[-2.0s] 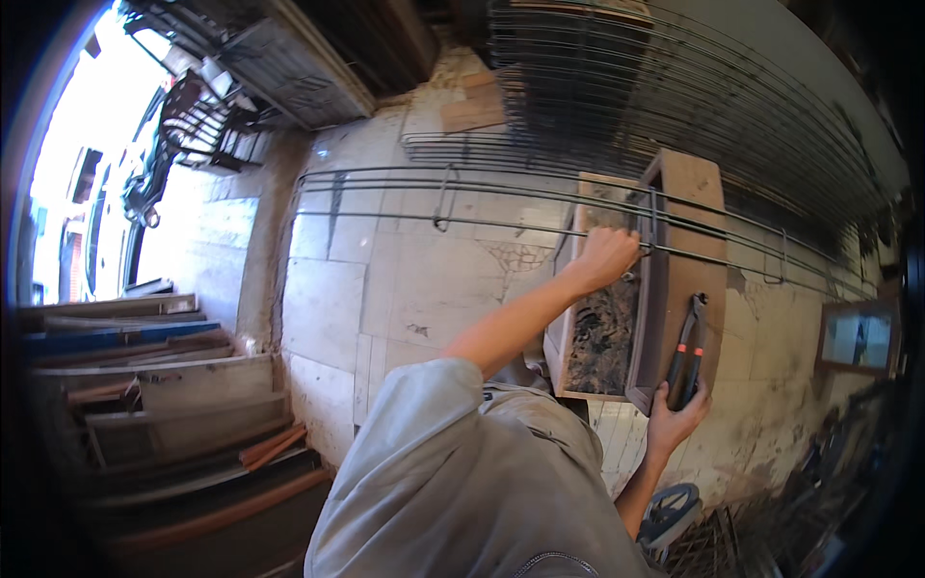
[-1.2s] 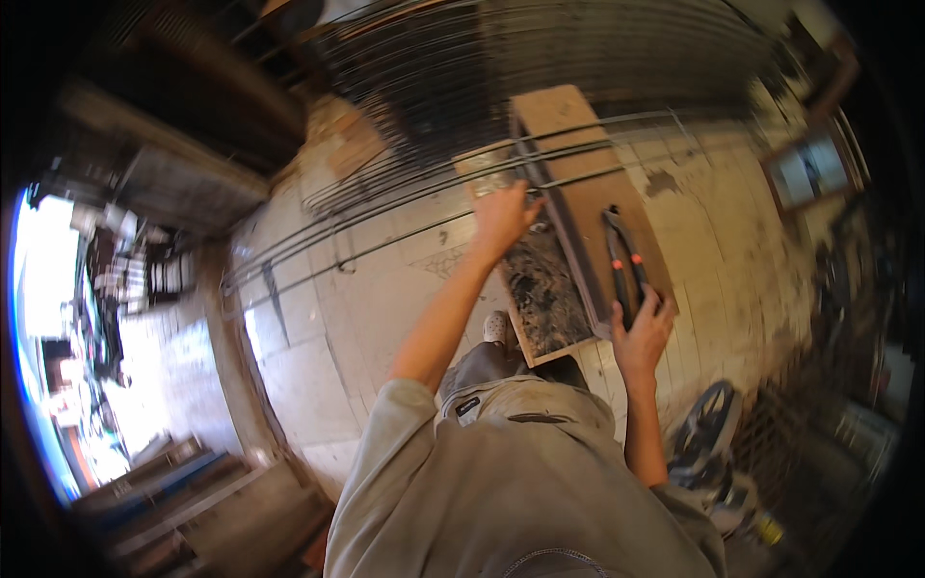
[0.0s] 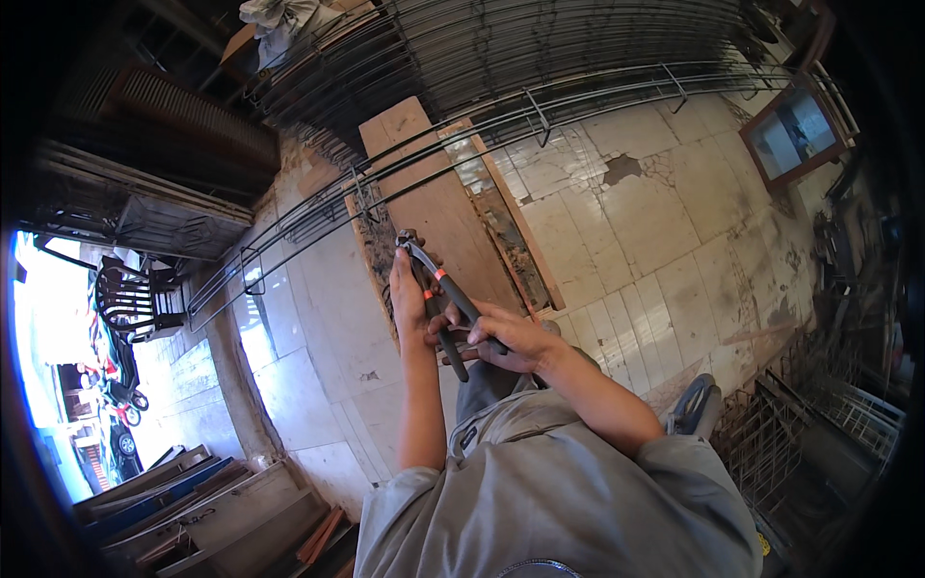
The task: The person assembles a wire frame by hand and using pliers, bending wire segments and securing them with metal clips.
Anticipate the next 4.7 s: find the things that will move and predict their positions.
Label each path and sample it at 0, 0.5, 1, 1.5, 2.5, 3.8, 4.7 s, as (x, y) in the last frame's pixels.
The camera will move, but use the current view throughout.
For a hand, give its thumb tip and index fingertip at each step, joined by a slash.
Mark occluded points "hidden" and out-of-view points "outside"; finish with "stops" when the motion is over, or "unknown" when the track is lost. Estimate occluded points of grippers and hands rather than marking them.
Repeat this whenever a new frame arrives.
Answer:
black pincers with orange bands: (439, 289) (566, 281) (659, 217) (649, 168) (632, 197) (595, 133) (585, 120)
thin piece of tie wire: hidden hidden hidden (558, 150) (559, 157) (575, 158) (571, 149)
left hand: (396, 248)/(420, 243) (433, 242)/(424, 232) (527, 158)/(524, 97) (526, 151)/(525, 93) (535, 150)/(528, 145) (581, 142)/(580, 147) (578, 136)/(578, 133)
right hand: (471, 341)/(452, 322) (578, 360)/(571, 335) (666, 278)/(662, 263) (675, 218)/(668, 208) (667, 239)/(655, 230) (643, 173)/(634, 149) (639, 137)/(629, 122)

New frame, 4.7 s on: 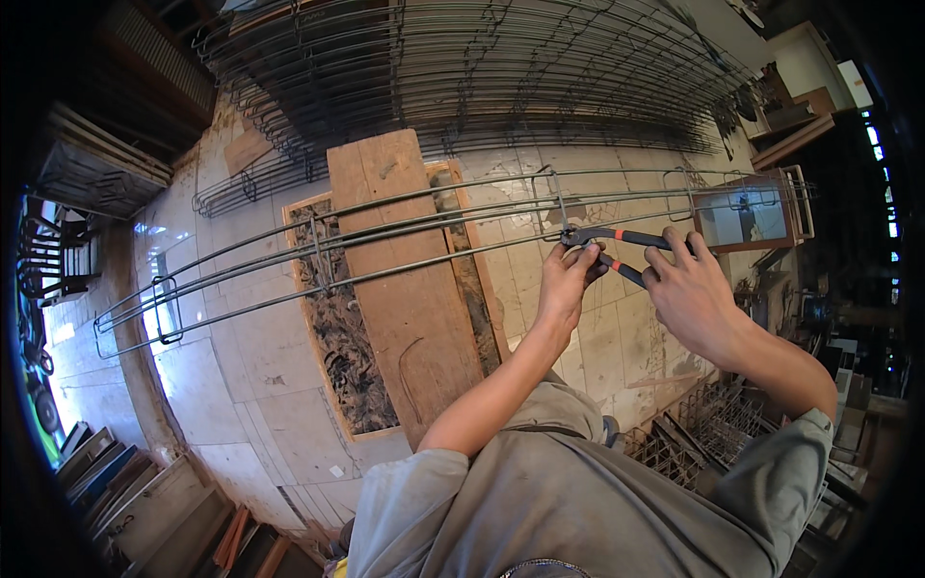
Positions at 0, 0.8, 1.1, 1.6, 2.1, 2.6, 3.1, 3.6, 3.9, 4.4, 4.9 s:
black pincers with orange bands: (619, 250) (620, 248) (627, 238) (630, 255) (635, 246) (624, 206) (629, 197) (629, 193) (636, 204) (643, 221) (644, 223)
left hand: (594, 247)/(590, 237) (590, 241)/(598, 241) (606, 259)/(599, 258) (618, 229)/(628, 240) (617, 228)/(624, 241) (529, 221)/(562, 216) (548, 209)/(582, 224) (547, 210)/(584, 225) (544, 209)/(584, 223) stops
right hand: (668, 297)/(663, 274) (656, 282)/(667, 266) (661, 234)/(673, 250) (668, 238)/(668, 269) (677, 274)/(667, 218) (670, 216)/(653, 166) (679, 198)/(648, 154) (671, 192)/(643, 150) (679, 213)/(657, 168) (676, 233)/(668, 196) (670, 234)/(664, 202)

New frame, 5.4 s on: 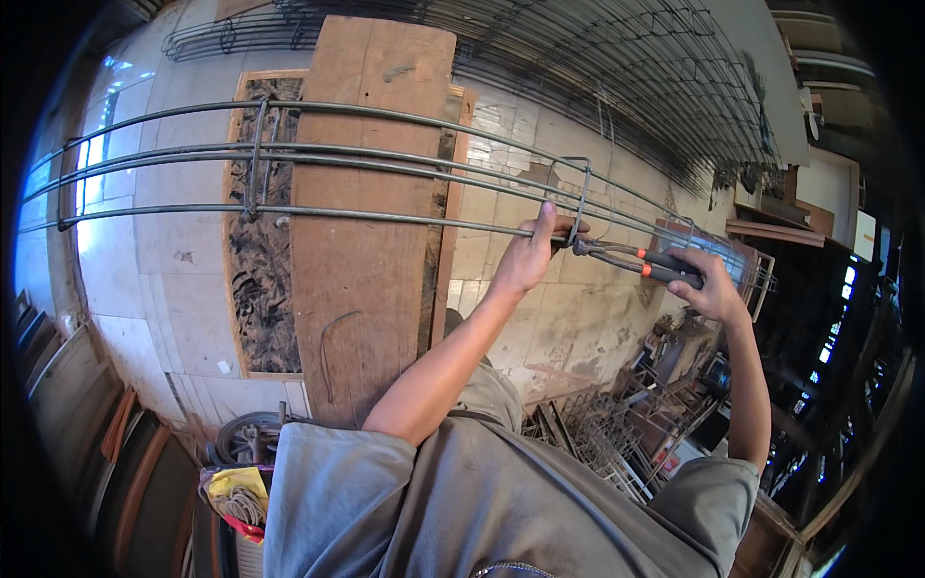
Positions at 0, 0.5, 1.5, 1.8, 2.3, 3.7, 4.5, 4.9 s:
black pincers with orange bands: (645, 262) (643, 262) (635, 304) (634, 304) (635, 296) (634, 306) (627, 312) (633, 307)
left hand: (550, 199)/(580, 231) (555, 201)/(583, 233) (583, 226)/(592, 235) (584, 225)/(595, 235) (556, 191)/(594, 232) stops
right hand: (667, 290)/(671, 254) (666, 286)/(667, 254) (682, 312)/(665, 336) (656, 354)/(665, 335) (680, 355)/(679, 309) (672, 330)/(667, 324) (640, 361)/(644, 359) (648, 371)/(672, 321)

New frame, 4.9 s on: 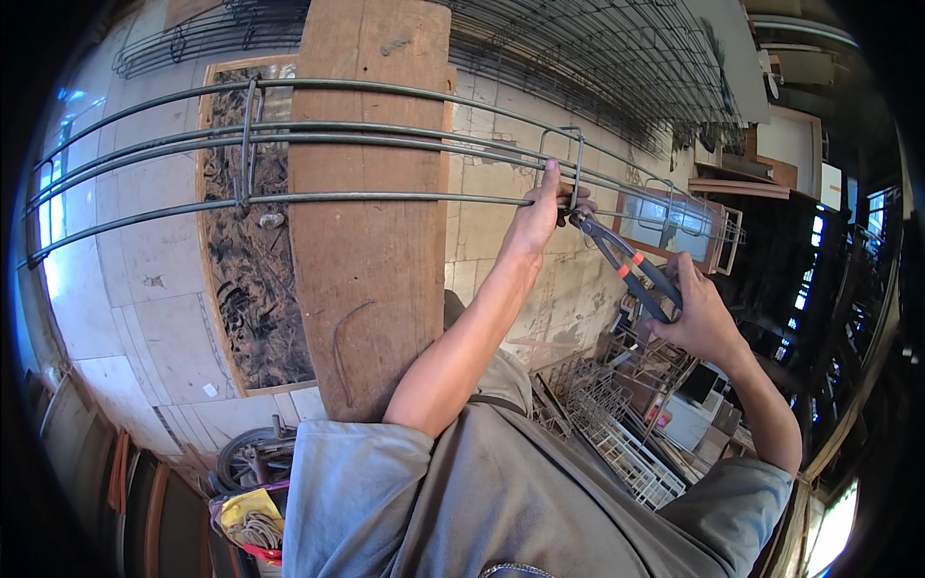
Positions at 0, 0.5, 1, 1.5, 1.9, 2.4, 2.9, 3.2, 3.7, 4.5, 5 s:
black pincers with orange bands: (632, 266) (632, 262) (632, 265) (630, 268) (638, 252) (626, 278) (619, 325) (624, 343) (565, 395) (480, 455) (430, 263)
long steel wire frame: (520, 158) (520, 157) (520, 157) (516, 157) (515, 157) (517, 157) (508, 157) (499, 150) (485, 124) stops
thin piece of tie wire: hidden hidden hidden hidden hidden hidden hidden (581, 278) (521, 331) (367, 378) (457, 414)
left hand: (550, 158)/(586, 194) (551, 159)/(586, 193) (550, 160)/(588, 195) (548, 158)/(587, 194) (546, 157)/(586, 193) (548, 159)/(587, 194) (546, 162)/(560, 185) (527, 180)/(520, 183) (538, 359)/(526, 344) (363, 404)/(348, 401) (462, 421)/(454, 406)
right hand: (653, 325)/(670, 276) (670, 313)/(667, 281) (681, 282)/(669, 285) (652, 320)/(668, 278) (676, 305)/(689, 261) (674, 294)/(642, 309) (640, 357)/(611, 355) (625, 380)/(598, 373) (568, 419)/(542, 405) (501, 466)/(502, 448) (427, 305)/(437, 279)

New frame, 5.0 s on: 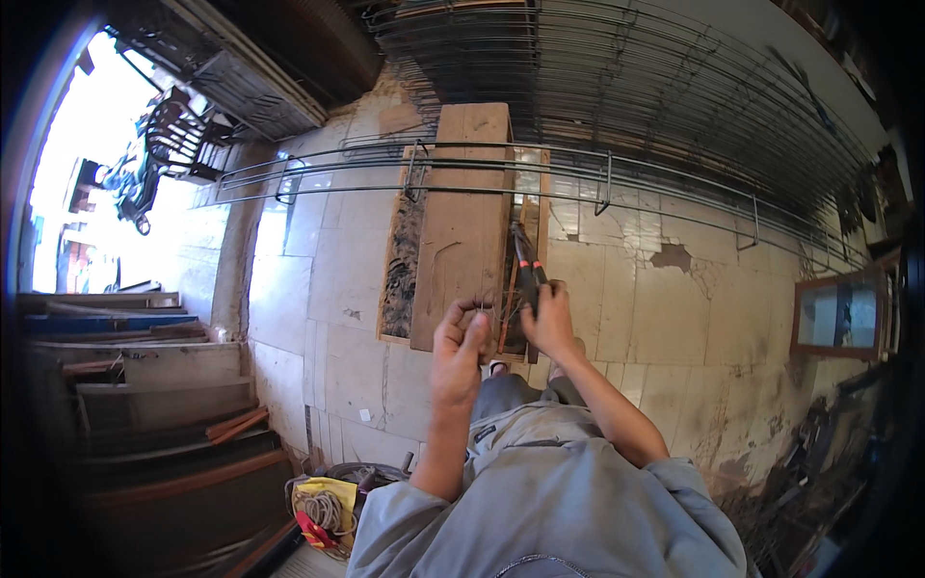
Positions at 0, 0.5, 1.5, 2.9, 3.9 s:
long steel wire frame: (571, 173) (571, 173) (571, 173) (686, 223) (578, 204)
thin piece of tie wire: (481, 309) (541, 335) hidden hidden hidden
left hand: (481, 312)/(482, 305) (541, 341)/(548, 338) (655, 364)/(666, 349) (731, 253)/(728, 233) (615, 235)/(582, 225)
right hand: (531, 309)/(542, 291) (540, 330)/(538, 304) (753, 331)/(746, 337) (770, 269)/(766, 274) (732, 254)/(729, 252)

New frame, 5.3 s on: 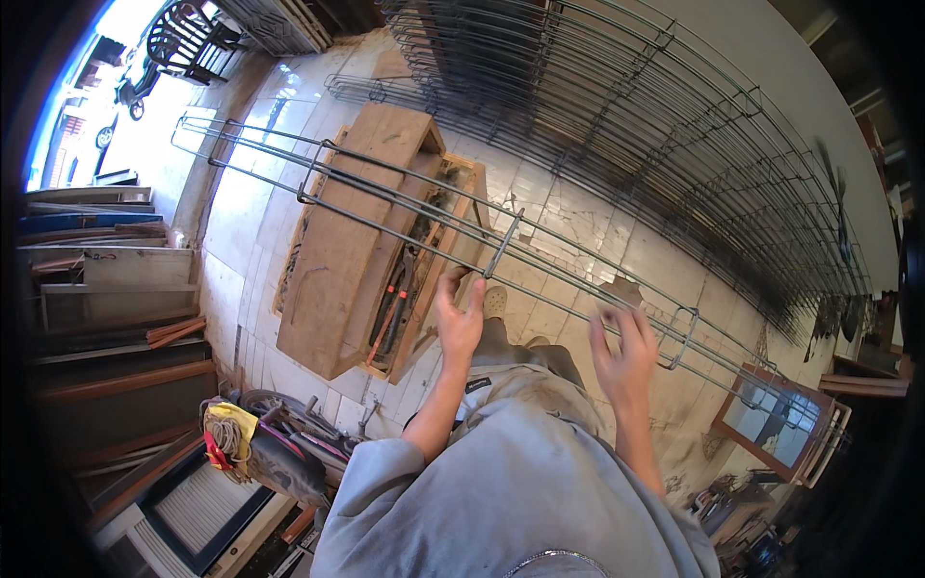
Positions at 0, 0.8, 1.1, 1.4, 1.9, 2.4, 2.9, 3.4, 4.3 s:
left hand: (480, 279)/(468, 270) (490, 263)/(501, 279) (488, 258)/(501, 274) (487, 261)/(504, 274) (508, 226)/(518, 197) (517, 222)/(523, 205) (519, 225)/(527, 202) (291, 356)/(301, 352) (408, 342)/(383, 324)
right hand: (597, 320)/(607, 313) (536, 230)/(538, 212) (533, 230)/(537, 210) (531, 230)/(537, 211) (530, 229)/(532, 209) (524, 230)/(527, 214) (535, 235)/(534, 211) (410, 355)/(389, 340) (406, 316)/(394, 298)

